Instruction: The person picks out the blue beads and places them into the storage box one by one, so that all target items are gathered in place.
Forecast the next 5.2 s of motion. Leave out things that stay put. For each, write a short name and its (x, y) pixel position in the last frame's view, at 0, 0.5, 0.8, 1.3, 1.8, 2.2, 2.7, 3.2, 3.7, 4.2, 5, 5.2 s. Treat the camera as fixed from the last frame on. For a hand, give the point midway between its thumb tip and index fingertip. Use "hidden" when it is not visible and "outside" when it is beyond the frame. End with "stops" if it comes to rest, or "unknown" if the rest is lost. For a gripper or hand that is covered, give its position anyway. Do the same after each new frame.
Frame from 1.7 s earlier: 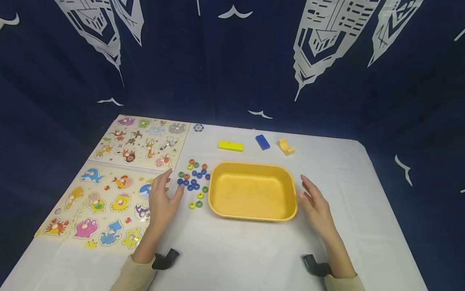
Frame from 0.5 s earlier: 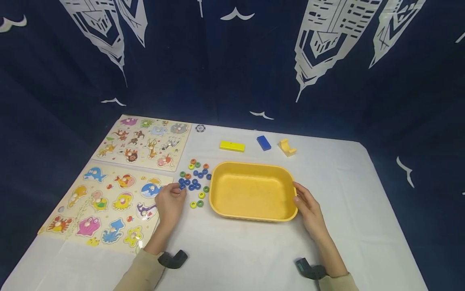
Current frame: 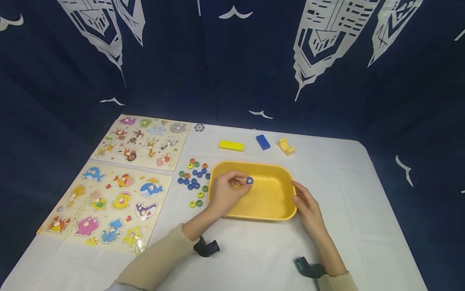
blue bead: (249, 180) (279, 192) stops
blue bead: (180, 180) (180, 180) (180, 180) (180, 180) (180, 180) (180, 180) (181, 180) (235, 173) (270, 189) (272, 192) stops
left hand: (254, 181) (285, 192) (281, 192) (247, 175) (189, 175) (185, 178) (185, 180) (240, 175) (275, 191) (278, 191) (205, 177) (196, 179)

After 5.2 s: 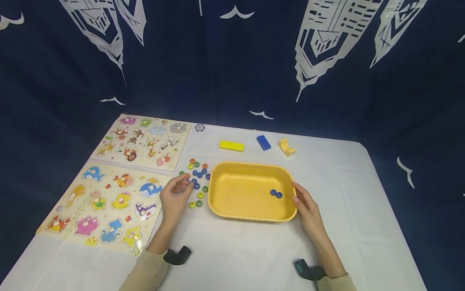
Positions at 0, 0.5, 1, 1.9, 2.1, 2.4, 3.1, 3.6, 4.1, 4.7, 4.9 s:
blue bead: (190, 187) (191, 186) (193, 182) (272, 192) stops
blue bead: (186, 182) (186, 182) (186, 182) (186, 182) (186, 182) (186, 182) (186, 182) (186, 182) (187, 182) (251, 177) (268, 184)
left hand: (196, 179) (196, 186) (202, 181) (278, 196) (278, 196) (279, 193) (211, 177) (192, 180) (192, 181) (255, 178) (272, 185)

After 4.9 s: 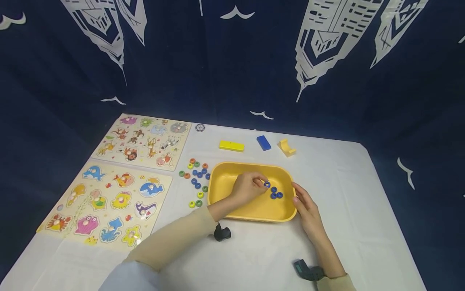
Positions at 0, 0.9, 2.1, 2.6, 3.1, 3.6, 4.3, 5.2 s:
blue bead: (198, 186) (198, 186) (198, 185) (239, 176) (266, 194) (269, 197) stops
left hand: (272, 185) (260, 181) (204, 186) (244, 178) (271, 195) (274, 195) (209, 172) (199, 178)

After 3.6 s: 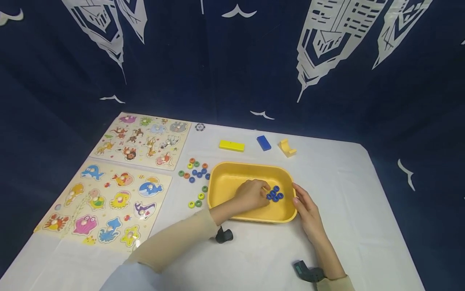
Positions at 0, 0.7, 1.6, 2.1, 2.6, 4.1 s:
blue bead: (192, 179) hidden (193, 179) (248, 180) (265, 191) (268, 193)
left hand: (275, 196) (209, 172) (199, 178) (254, 181) (270, 192) (200, 169)

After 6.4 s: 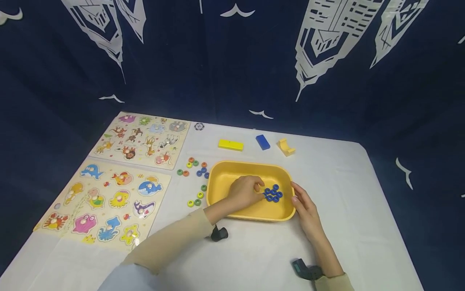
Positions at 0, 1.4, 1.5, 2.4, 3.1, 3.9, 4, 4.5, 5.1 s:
blue bead: (199, 173) (199, 172) (200, 170) (260, 191) (261, 194) stops
blue bead: (206, 175) (206, 175) (206, 175) (206, 175) (206, 175) (206, 175) (206, 174) (204, 169) (254, 188)
left hand: (268, 190) (205, 172) (207, 169) (265, 191) (249, 173) (211, 171) (212, 173) (211, 170) (259, 190)

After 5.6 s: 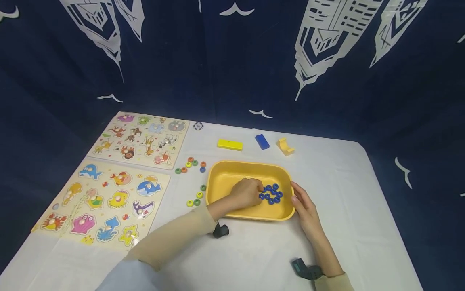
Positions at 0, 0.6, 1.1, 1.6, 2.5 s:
blue bead: (203, 170) (203, 170) (203, 170) (202, 169) (235, 172)
left hand: (266, 195) (230, 164) (207, 159) (209, 168) (241, 173)

